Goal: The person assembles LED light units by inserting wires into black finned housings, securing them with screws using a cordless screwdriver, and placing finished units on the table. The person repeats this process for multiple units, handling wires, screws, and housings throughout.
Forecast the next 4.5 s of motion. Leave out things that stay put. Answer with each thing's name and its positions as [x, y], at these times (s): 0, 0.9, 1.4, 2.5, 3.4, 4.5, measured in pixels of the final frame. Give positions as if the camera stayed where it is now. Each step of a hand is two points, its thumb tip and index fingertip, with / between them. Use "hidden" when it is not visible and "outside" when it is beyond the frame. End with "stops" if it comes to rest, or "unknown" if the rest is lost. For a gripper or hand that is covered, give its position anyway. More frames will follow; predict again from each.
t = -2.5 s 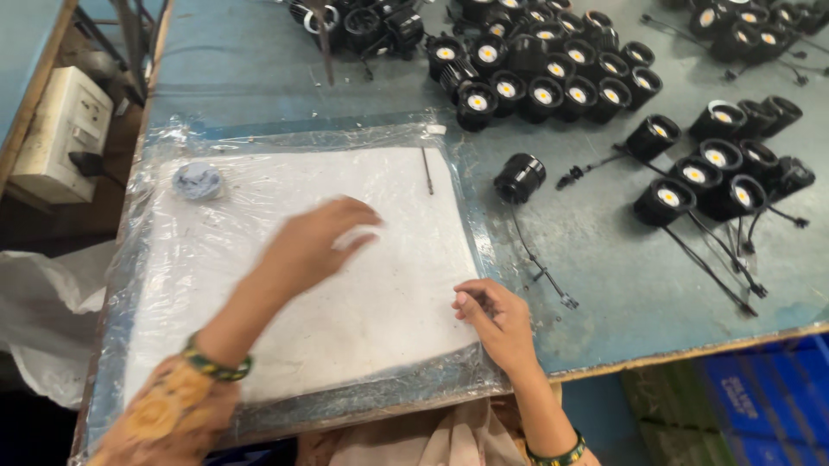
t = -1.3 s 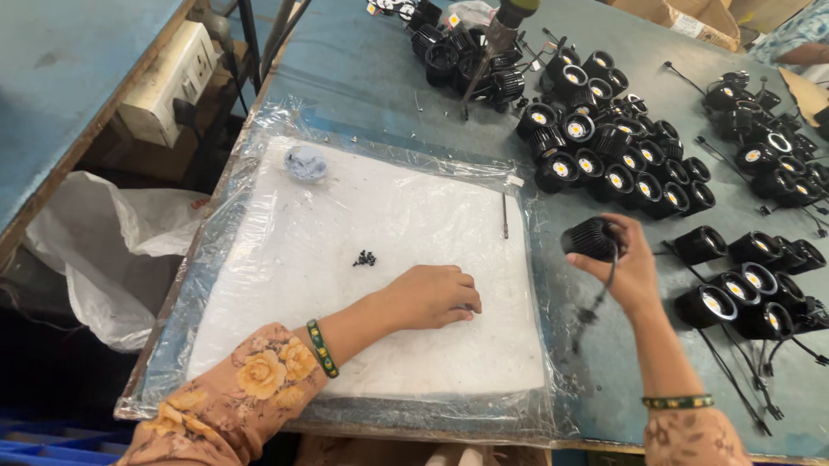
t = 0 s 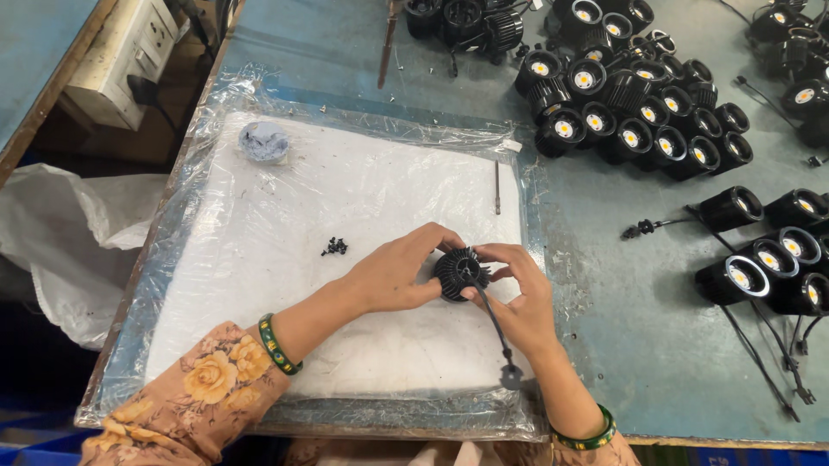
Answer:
black finned LED housing with cable: [460, 273] hidden hidden [486, 314] stops
clear plastic bag of small dark parts: hidden outside outside [535, 163] [555, 152] [566, 162]
left hand: [440, 285]/[456, 243] [515, 318]/[524, 281] unknown
right hand: [459, 291]/[477, 249] outside outside [520, 211]/[534, 183] [556, 184]/[545, 169] [546, 204]/[543, 184]

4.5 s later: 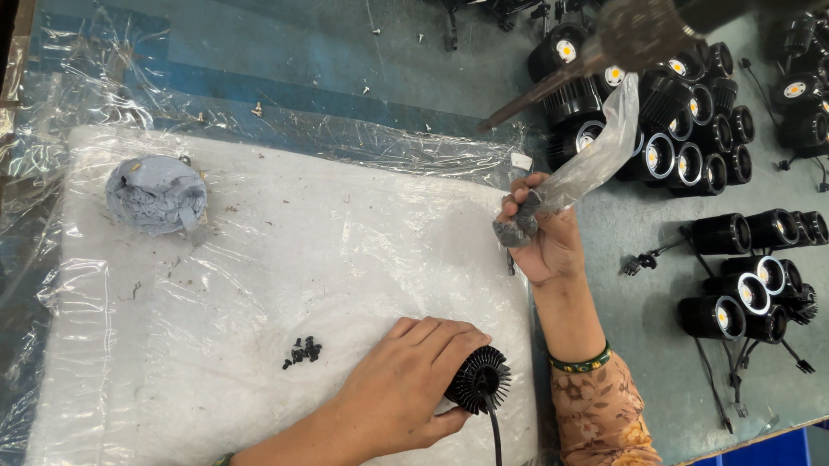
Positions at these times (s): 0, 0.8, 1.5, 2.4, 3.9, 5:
black finned LED housing with cable: [478, 379] [476, 375] [470, 368] [470, 368] [470, 356] [472, 397]
clear plastic bag of small dark parts: [574, 175] [541, 176] [504, 214] [573, 91] stops
left hand: [463, 418]/[481, 341] [466, 407]/[475, 321] [443, 288]/[430, 274] [460, 287]/[456, 258] [440, 298]/[452, 258] [440, 359]/[461, 293]
right hand: [537, 210]/[534, 183] [520, 203]/[515, 180] [480, 217]/[480, 194] [531, 194]/[544, 173] [478, 279]/[478, 266] [524, 308]/[554, 293]

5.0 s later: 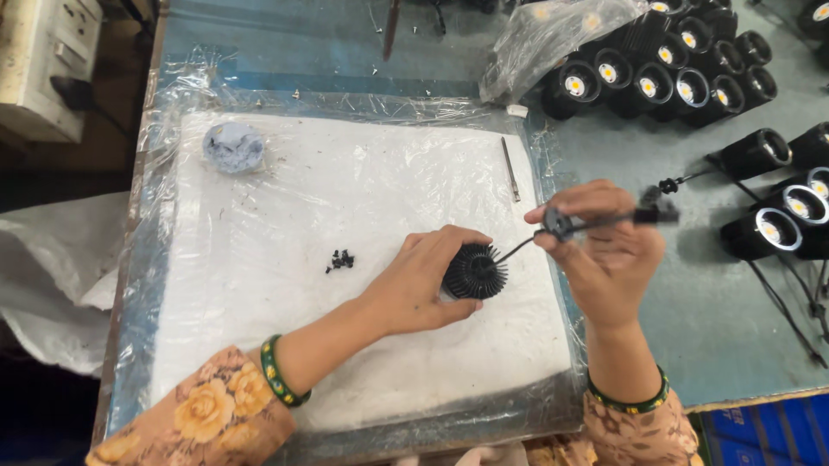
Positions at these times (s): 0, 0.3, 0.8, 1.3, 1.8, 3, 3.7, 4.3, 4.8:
black finned LED housing with cable: [474, 271] [474, 268] [483, 264] [493, 287] [494, 260] [479, 276] stops
left hand: [476, 309]/[486, 243] [480, 326]/[487, 257] [534, 284]/[531, 213] [566, 245]/[575, 198] [542, 281]/[538, 205] [474, 287]/[475, 254] [465, 272]/[464, 240] [476, 291]/[472, 258] [476, 285]/[473, 259]
right hand: [538, 235]/[563, 213] [566, 251]/[597, 247] [525, 245]/[568, 232] [561, 224]/[585, 208] [561, 227]/[585, 214] [544, 233]/[567, 219] [485, 302]/[488, 270] [482, 322]/[492, 287] [478, 326]/[497, 277]

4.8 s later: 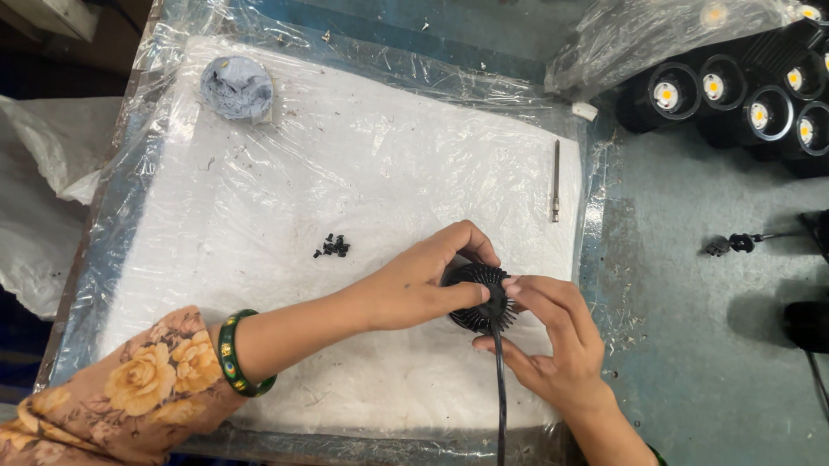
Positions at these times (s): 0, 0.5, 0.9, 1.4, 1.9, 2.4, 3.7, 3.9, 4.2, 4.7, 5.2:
black finned LED housing with cable: [481, 298] [482, 307] [483, 302] [484, 302] [486, 319] [496, 297] [514, 296] [507, 279] [483, 254] [454, 234] [439, 266]
left hand: [483, 295]/[487, 265] [488, 306]/[490, 275] [490, 303]/[496, 274] [487, 311]/[496, 267] [486, 335]/[504, 292] [501, 304]/[513, 256] [510, 312]/[523, 268] [509, 289]/[517, 252] [487, 259]/[498, 211] [293, 219]/[285, 182] [305, 243]/[302, 193]
right hand: [474, 337]/[507, 293] [476, 346]/[503, 308] [476, 340]/[505, 299] [476, 340]/[505, 309] [474, 363]/[503, 332] [493, 326]/[516, 304] [518, 297]/[518, 242] [512, 278]/[511, 235] [506, 279]/[513, 218] [437, 272]/[478, 199] [433, 303]/[443, 231]

